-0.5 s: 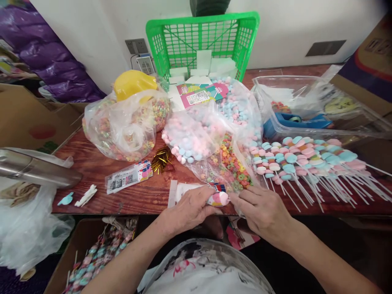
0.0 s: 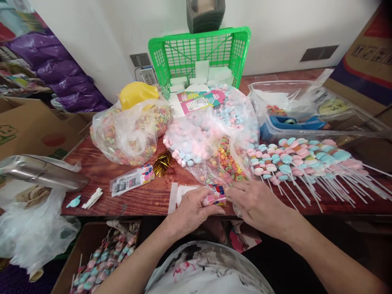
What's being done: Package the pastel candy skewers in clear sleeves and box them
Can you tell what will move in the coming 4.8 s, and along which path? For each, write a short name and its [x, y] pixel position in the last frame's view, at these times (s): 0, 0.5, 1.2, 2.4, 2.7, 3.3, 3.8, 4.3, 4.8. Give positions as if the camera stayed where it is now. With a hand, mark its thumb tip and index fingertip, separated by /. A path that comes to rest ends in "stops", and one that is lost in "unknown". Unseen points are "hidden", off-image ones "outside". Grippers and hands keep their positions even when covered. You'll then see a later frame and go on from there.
pastel candy skewer: [210, 200] [206, 216] [204, 228] [146, 207] [150, 202] [154, 212] [155, 216] [157, 203] [161, 193]
clear printed sleeve: [209, 200] [205, 217] [204, 230] [146, 207] [150, 202] [154, 213] [155, 217] [156, 205] [160, 195]
gold twist tie: hidden hidden hidden hidden hidden hidden hidden [176, 167] [179, 175]
left hand: [224, 209]/[218, 205] [214, 208]/[216, 212] [216, 201]/[211, 216] [147, 205]/[147, 218] [152, 202]/[150, 216] [159, 196]/[163, 206] [160, 192]/[165, 199] [160, 182]/[165, 182] [169, 173]/[172, 177]
right hand: [234, 198]/[228, 205] [232, 195]/[227, 206] [219, 196]/[216, 204] [162, 171]/[165, 173] [167, 170]/[169, 172] [185, 165]/[187, 170] [180, 171]/[179, 176] [180, 161]/[177, 166] [180, 174]/[180, 177]

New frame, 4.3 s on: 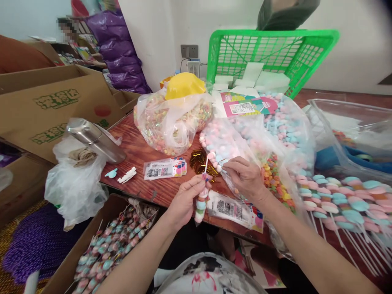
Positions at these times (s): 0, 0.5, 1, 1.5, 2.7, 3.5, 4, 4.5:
pastel candy skewer: [201, 204] [206, 195] [219, 210] [239, 222] [246, 239] [240, 269] [239, 258] [212, 247]
clear printed sleeve: [200, 206] [205, 197] [219, 212] [238, 224] [245, 241] [238, 268] [238, 257] [211, 246]
gold twist tie: [219, 170] [222, 180] [238, 195] [268, 205] [257, 221] [267, 257] hidden hidden
left hand: [208, 183]/[210, 184] [219, 176]/[219, 181] [237, 193]/[234, 202] [258, 206]/[253, 214] [258, 216]/[248, 232] [287, 280]/[266, 284] outside/[273, 287] [298, 289]/[290, 278]
right hand: [226, 165]/[220, 169] [223, 179]/[221, 182] [246, 200]/[243, 200] [279, 213]/[275, 211] [261, 225]/[260, 230] [288, 274]/[270, 275] [282, 290]/[270, 285] [290, 215]/[288, 228]

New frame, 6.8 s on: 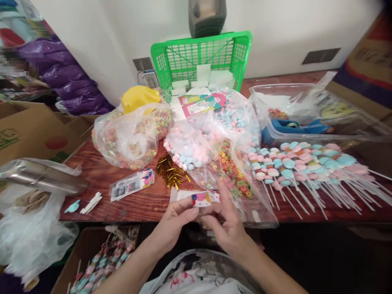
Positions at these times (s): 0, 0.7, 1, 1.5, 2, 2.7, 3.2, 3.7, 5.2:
pastel candy skewer: hidden hidden hidden [335, 151] [230, 196] [225, 202] [215, 205] [213, 212] hidden
clear printed sleeve: [200, 198] [204, 197] [203, 199] [203, 201] [202, 202] [201, 202] [201, 204] [204, 210] hidden
left hand: [194, 210]/[203, 205] [197, 204]/[203, 202] [197, 199]/[199, 203] [194, 200]/[195, 205] [194, 199]/[193, 203] [195, 202]/[195, 205] [195, 203]/[198, 202] [211, 221]/[210, 210] [228, 236]/[223, 246]
right hand: [206, 215]/[217, 181] [337, 173]/[331, 168] [329, 177]/[326, 175] [335, 184]/[327, 175] [258, 208]/[251, 204] [260, 207]/[248, 205] [251, 210]/[236, 208] [254, 218]/[239, 216] [225, 224]/[222, 234]

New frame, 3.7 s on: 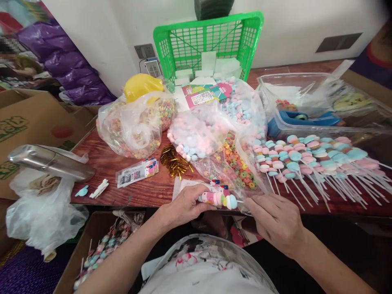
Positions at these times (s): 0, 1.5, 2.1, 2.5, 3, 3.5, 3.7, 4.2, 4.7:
pastel candy skewer: [217, 199] hidden [207, 211] [209, 228] [189, 228] [183, 242] [176, 232] [160, 210] [148, 194]
clear printed sleeve: [208, 198] hidden [207, 213] [209, 231] [188, 232] [182, 244] [175, 233] [160, 213] [148, 197]
left hand: [214, 208]/[214, 198] [232, 221]/[226, 230] [208, 193]/[215, 195] [209, 200]/[211, 205] [208, 205]/[207, 212] [205, 230]/[200, 238] [190, 216]/[188, 227] [172, 210]/[169, 222] [149, 177]/[151, 178]
right hand: [258, 206]/[244, 203] [229, 210]/[225, 220] [209, 188]/[208, 192] [205, 186]/[200, 194] [215, 204]/[196, 202] [202, 214]/[206, 224] [195, 207]/[192, 212] [181, 195]/[184, 204] [176, 167]/[176, 172]

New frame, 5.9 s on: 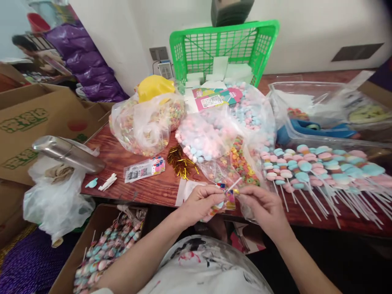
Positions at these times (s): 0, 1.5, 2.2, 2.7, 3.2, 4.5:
pastel candy skewer: [214, 207] [211, 244] [232, 178] [198, 207] hidden hidden
clear printed sleeve: [213, 210] [209, 244] [231, 178] [198, 207] hidden hidden
gold twist tie: [233, 192] [234, 240] [242, 168] hidden hidden hidden
left hand: [230, 196]/[229, 204] [231, 249]/[230, 249] [238, 203]/[240, 205] [207, 226]/[210, 191] [156, 218]/[163, 213] [207, 200]/[211, 195]
right hand: [243, 196]/[240, 197] [247, 253]/[235, 253] [244, 176]/[241, 182] [200, 206]/[203, 216] [226, 203]/[219, 208] [332, 209]/[330, 196]

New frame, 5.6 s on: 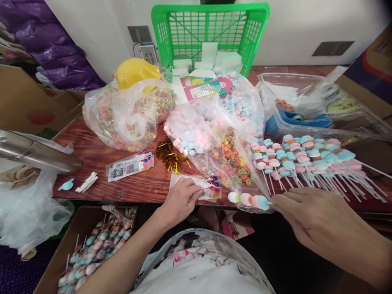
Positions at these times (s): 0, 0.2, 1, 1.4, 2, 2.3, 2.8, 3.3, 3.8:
pastel candy skewer: [249, 200] [242, 198] [239, 199] [247, 194] [229, 198] [221, 198] [218, 193] [224, 203] [232, 210]
clear printed sleeve: [205, 192] [204, 193] [205, 192] [203, 191] [198, 189] [200, 190] [202, 188] [209, 204] [217, 206]
left hand: [201, 191]/[203, 194] [202, 193]/[203, 196] [198, 193]/[201, 191] [196, 188]/[195, 191] [198, 188]/[194, 189] [200, 190]/[194, 191] [195, 186]/[201, 182] [222, 228]/[227, 207] [231, 225]/[233, 211]
right hand: [287, 203]/[279, 210] [262, 201]/[256, 205] [254, 205]/[246, 203] [280, 197]/[269, 199] [261, 216]/[254, 212] [250, 213]/[243, 212] [246, 205]/[240, 203] [264, 204]/[248, 207] [273, 213]/[262, 219]

